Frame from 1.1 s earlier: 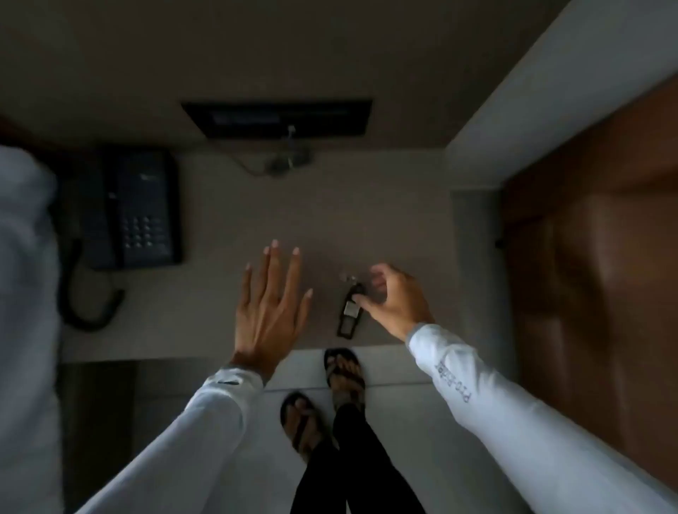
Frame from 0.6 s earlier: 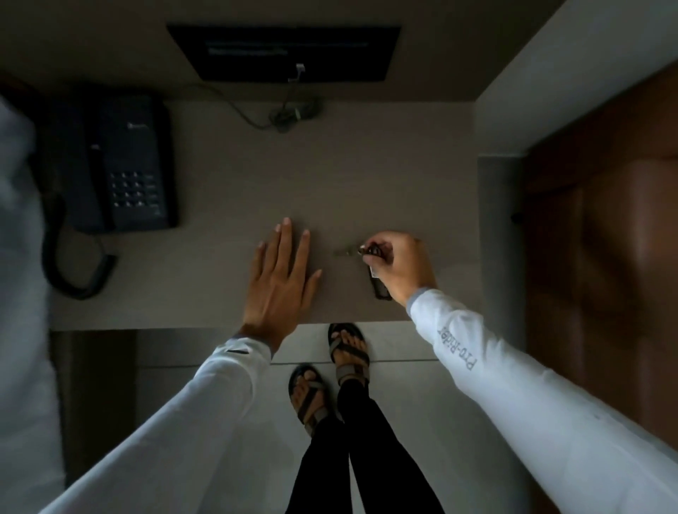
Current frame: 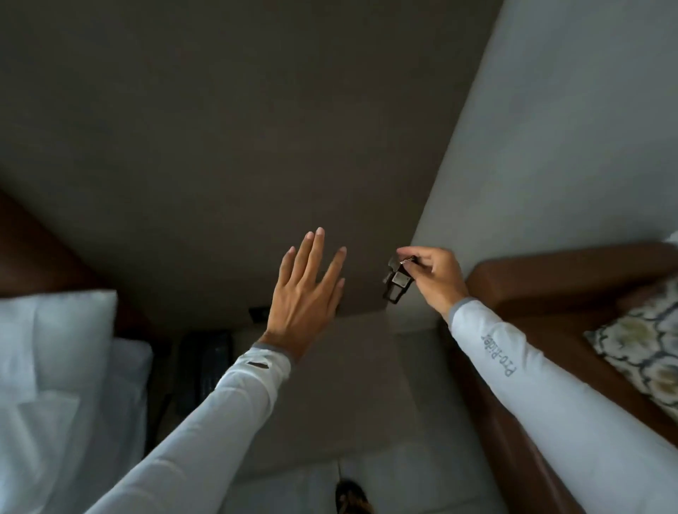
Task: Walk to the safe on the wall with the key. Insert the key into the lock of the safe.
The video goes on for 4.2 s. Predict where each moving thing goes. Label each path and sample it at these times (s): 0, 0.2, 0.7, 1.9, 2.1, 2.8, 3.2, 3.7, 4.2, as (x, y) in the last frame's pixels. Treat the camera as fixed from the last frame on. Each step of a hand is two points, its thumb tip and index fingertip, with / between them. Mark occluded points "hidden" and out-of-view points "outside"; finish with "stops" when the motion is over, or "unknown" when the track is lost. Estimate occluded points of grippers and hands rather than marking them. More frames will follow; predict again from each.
key with black fob: (398, 279) (479, 190) hidden hidden hidden hidden hidden hidden hidden
left hand: (339, 277)/(338, 249) (407, 164)/(402, 119) unknown
right hand: (408, 267)/(397, 257) (508, 172)/(485, 149) unknown

